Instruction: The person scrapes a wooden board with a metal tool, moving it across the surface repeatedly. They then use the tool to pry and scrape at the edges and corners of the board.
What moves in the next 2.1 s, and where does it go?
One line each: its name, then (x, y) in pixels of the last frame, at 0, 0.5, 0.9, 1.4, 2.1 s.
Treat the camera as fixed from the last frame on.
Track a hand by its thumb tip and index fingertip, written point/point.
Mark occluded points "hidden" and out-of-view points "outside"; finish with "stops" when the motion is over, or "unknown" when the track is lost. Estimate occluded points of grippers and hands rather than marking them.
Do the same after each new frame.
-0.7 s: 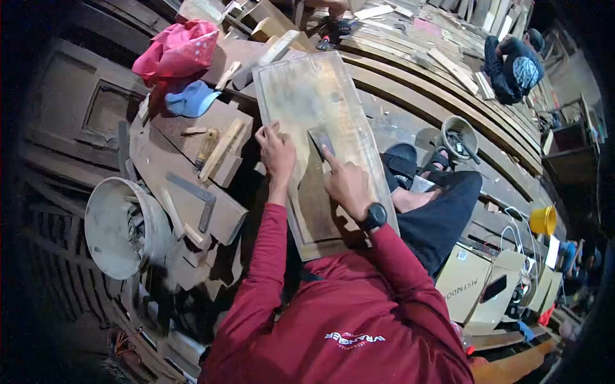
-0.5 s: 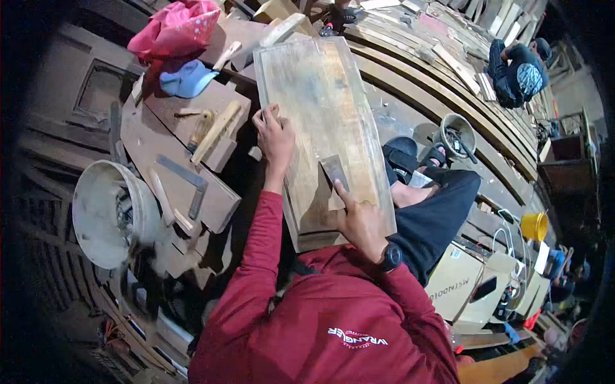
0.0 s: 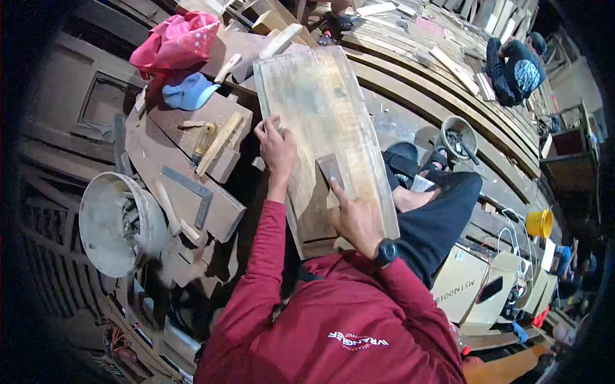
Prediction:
flat metal scraper blade: (331, 172) (326, 153) (318, 129) (323, 148) (328, 163)
right hand: (339, 205)/(333, 176) (332, 184)/(328, 156) (324, 159)/(323, 138) (333, 178)/(328, 157) (336, 197)/(333, 171)

